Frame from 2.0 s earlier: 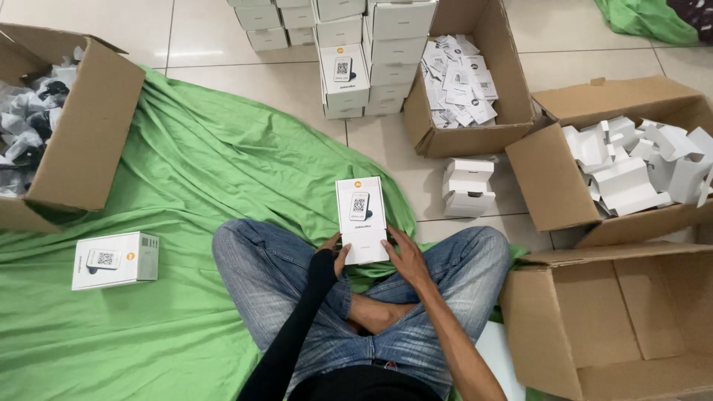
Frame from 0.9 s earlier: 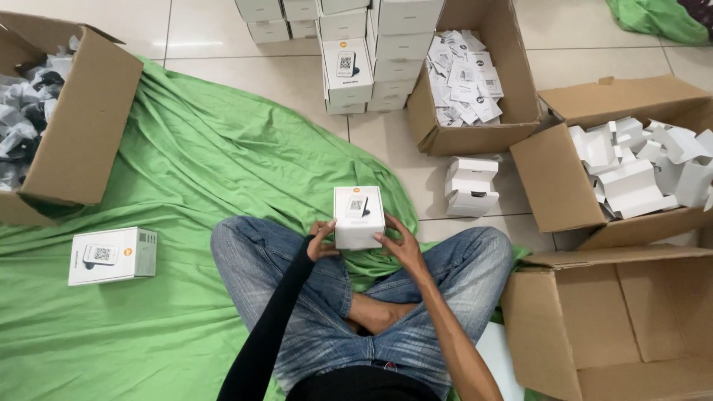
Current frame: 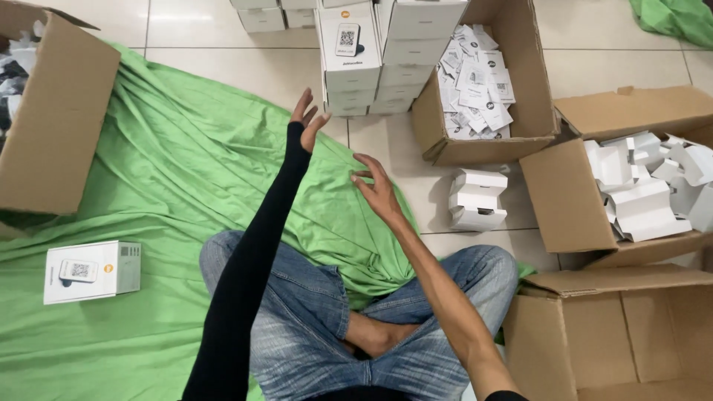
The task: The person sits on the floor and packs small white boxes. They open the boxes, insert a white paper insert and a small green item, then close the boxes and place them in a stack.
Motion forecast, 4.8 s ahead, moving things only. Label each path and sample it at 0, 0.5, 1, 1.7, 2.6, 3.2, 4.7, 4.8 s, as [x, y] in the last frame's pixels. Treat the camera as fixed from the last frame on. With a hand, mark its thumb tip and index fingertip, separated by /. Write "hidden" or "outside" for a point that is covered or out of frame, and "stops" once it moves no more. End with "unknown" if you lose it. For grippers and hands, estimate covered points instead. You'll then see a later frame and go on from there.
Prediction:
white product box with QR print: [91, 272] [91, 272] [130, 287] [310, 193] [357, 221] [358, 215] [357, 231] [357, 231]
white cardboard insert with round hole: hidden hidden hidden hidden hidden [357, 218] [482, 222] [503, 230]
left hand: [325, 116]/[306, 88] [130, 257]/[98, 242] [56, 316]/[66, 311] [290, 229]/[296, 217] [354, 250]/[359, 244] [369, 212]/[368, 190] [464, 247]/[466, 202] [490, 255]/[497, 207]
right hand: [352, 179]/[355, 155] [217, 235]/[207, 216] [136, 320]/[158, 283] [328, 233]/[339, 209] [368, 300]/[368, 280] [360, 248]/[362, 228] [518, 260]/[533, 214] [545, 272]/[564, 226]

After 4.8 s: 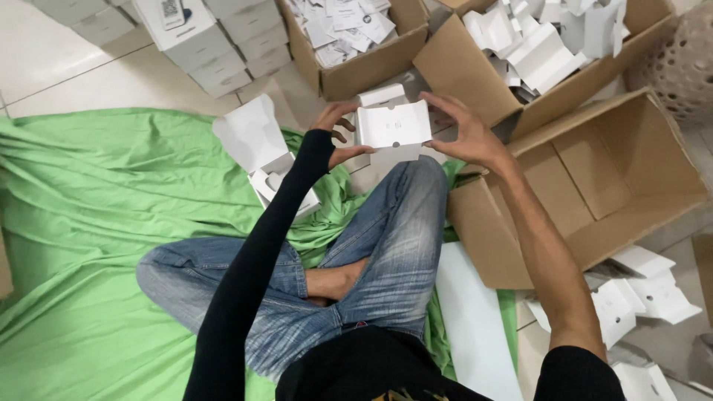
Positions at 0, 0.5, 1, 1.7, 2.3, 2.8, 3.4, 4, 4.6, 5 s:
white cardboard insert with round hole: [394, 127] [550, 188] [532, 221] [522, 201] stops
folded white cardboard insert with slot: [273, 182] [273, 182] [273, 182] [273, 182] [282, 188] [328, 173] [387, 94] [388, 99] [370, 109] [370, 109]
left hand: [372, 152]/[359, 105] [546, 186]/[579, 140] [526, 212]/[560, 183] [252, 195]/[241, 177] [256, 199]/[249, 181] [309, 173]/[313, 167] [384, 119]/[358, 86] [382, 120]/[351, 101] [312, 153]/[302, 133] [284, 191]/[274, 179]
right hand: [429, 146]/[423, 94] [583, 217]/[612, 172] [550, 240]/[573, 202] [300, 186]/[294, 172] [292, 208]/[277, 199] [349, 178]/[348, 157] [412, 98]/[413, 81] [405, 106]/[414, 85] [354, 132]/[352, 100] [292, 193]/[279, 179]

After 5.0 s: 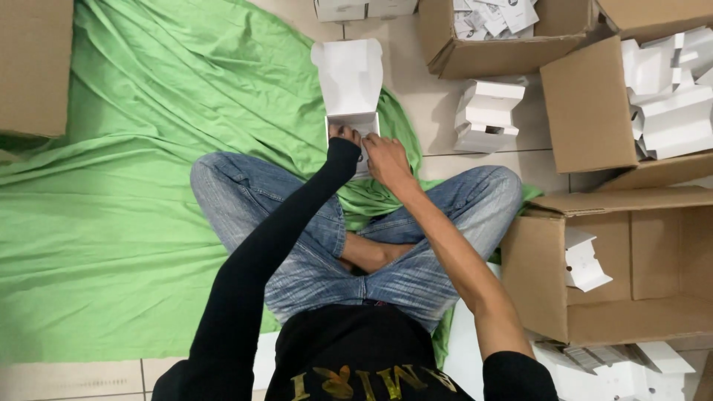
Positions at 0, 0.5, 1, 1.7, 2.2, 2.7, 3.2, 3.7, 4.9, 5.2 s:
white paper leaflet: [361, 164] [360, 158] [358, 157] [362, 157] [363, 156] [360, 154] [393, 143] [498, 49] hidden hidden
left hand: [357, 151]/[352, 135] [355, 144]/[363, 127] [356, 149]/[360, 124] [361, 168]/[357, 132] [363, 169]/[356, 128] [366, 153]/[363, 141] [389, 132]/[374, 95] [471, 58]/[472, 30] [316, 118]/[323, 94] [337, 125]/[327, 90]
right hand: [372, 161]/[365, 141] [376, 161]/[372, 151] [375, 160]/[371, 155] [383, 187]/[372, 180] [383, 187]/[372, 180] [382, 158]/[385, 146] [405, 137]/[406, 117] [514, 63]/[514, 44] [383, 114]/[382, 87] [376, 124]/[378, 98]

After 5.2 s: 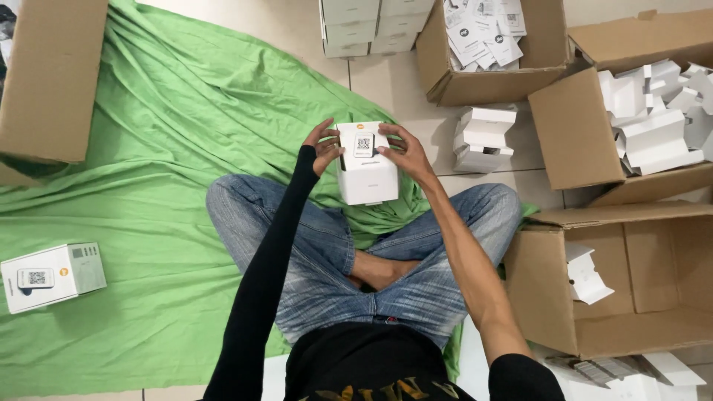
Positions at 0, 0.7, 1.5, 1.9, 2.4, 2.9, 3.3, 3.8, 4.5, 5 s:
white product box with QR print: [367, 163] [359, 170] [367, 153] [341, 72] outside stops
white product box with QR print: [52, 276] [52, 276] [52, 276] [52, 276] [52, 276] [52, 276] [69, 285] [163, 267] [358, 142] [363, 156]
left hand: [341, 152]/[331, 119] [344, 199]/[336, 185] [348, 169]/[332, 159] [314, 108]/[309, 102] [306, 7]/outside [120, 235]/[85, 226] [38, 306]/outside [94, 274]/[108, 261] [335, 168]/[332, 160] [338, 177]/[351, 177]
right hand: [379, 150]/[380, 127] [377, 197]/[387, 178] [387, 175]/[398, 154] [380, 104]/[383, 87] [346, 72]/[348, 47] [177, 202]/[169, 190] [140, 308]/[130, 290] [140, 264]/[144, 244] [372, 162]/[381, 143] [398, 166]/[401, 154]

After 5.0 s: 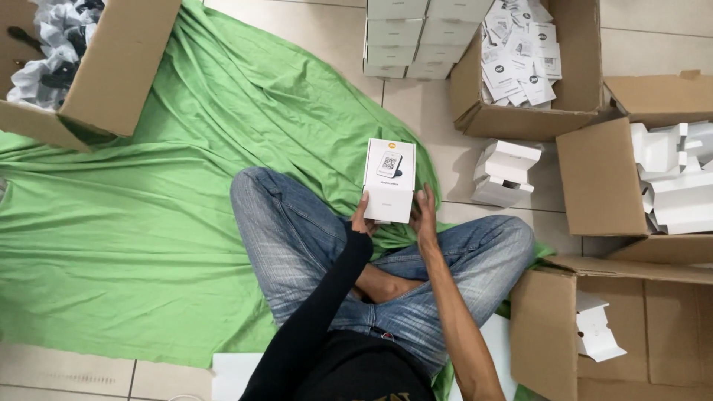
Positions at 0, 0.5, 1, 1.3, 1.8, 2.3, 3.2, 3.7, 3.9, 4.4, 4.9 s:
white product box with QR print: [389, 180] [389, 171] [376, 153] [378, 160] [374, 167] [376, 188] stops
white cardboard insert with round hole: hidden hidden hidden hidden [371, 169] [382, 196] [381, 196] [452, 255] [550, 310] [640, 386] [600, 365]
left hand: [363, 196]/[375, 199] [370, 204]/[373, 206] [357, 190]/[365, 168] [367, 175]/[369, 165] [358, 135]/[369, 114] [362, 209]/[369, 175] [357, 189]/[354, 160] [421, 241]/[436, 211] [522, 296]/[565, 264] [613, 364]/[664, 356] [582, 341]/[630, 341]
right hand: [422, 193]/[426, 184] [378, 229]/[381, 204] [372, 207]/[374, 185] [374, 205]/[378, 176] [367, 206]/[372, 177] [401, 211]/[401, 175] [409, 208]/[415, 170] [493, 286]/[512, 248] [575, 367]/[624, 336] outside outside/[665, 394]

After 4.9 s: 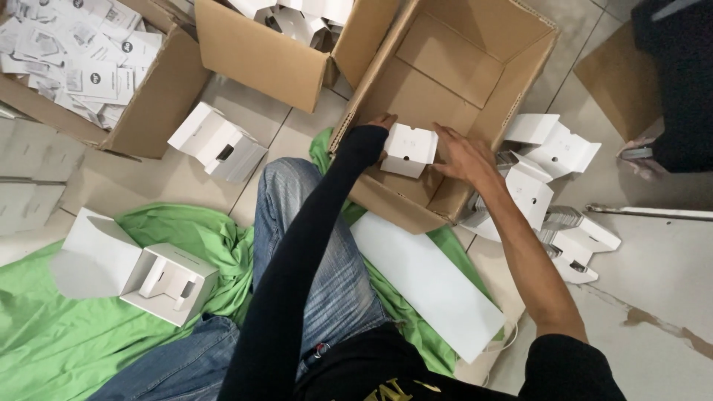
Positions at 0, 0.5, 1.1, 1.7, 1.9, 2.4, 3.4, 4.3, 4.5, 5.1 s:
white cardboard insert with round hole: [409, 149] [410, 152] [402, 146] [389, 149] stops
folded white cardboard insert with slot: [169, 282] [169, 282] [169, 282] [169, 282] [167, 287] [170, 276] [180, 192] [168, 152] [168, 151] [164, 143]
left hand: [381, 156]/[395, 115] [379, 154]/[385, 128] [373, 152]/[374, 107] [110, 344]/[92, 335] [123, 344]/[107, 337] [153, 325]/[146, 320] [150, 263]/[120, 255] [181, 187]/[182, 186] [170, 178]/[151, 174] [187, 150]/[166, 153]
right hand: [435, 171]/[437, 122] [433, 168]/[430, 122] [415, 166]/[414, 114] [155, 298]/[134, 291] [138, 322]/[122, 315] [171, 297]/[159, 297] [194, 230]/[187, 193] [197, 152]/[193, 134] [188, 137]/[188, 115] [175, 138]/[189, 120]

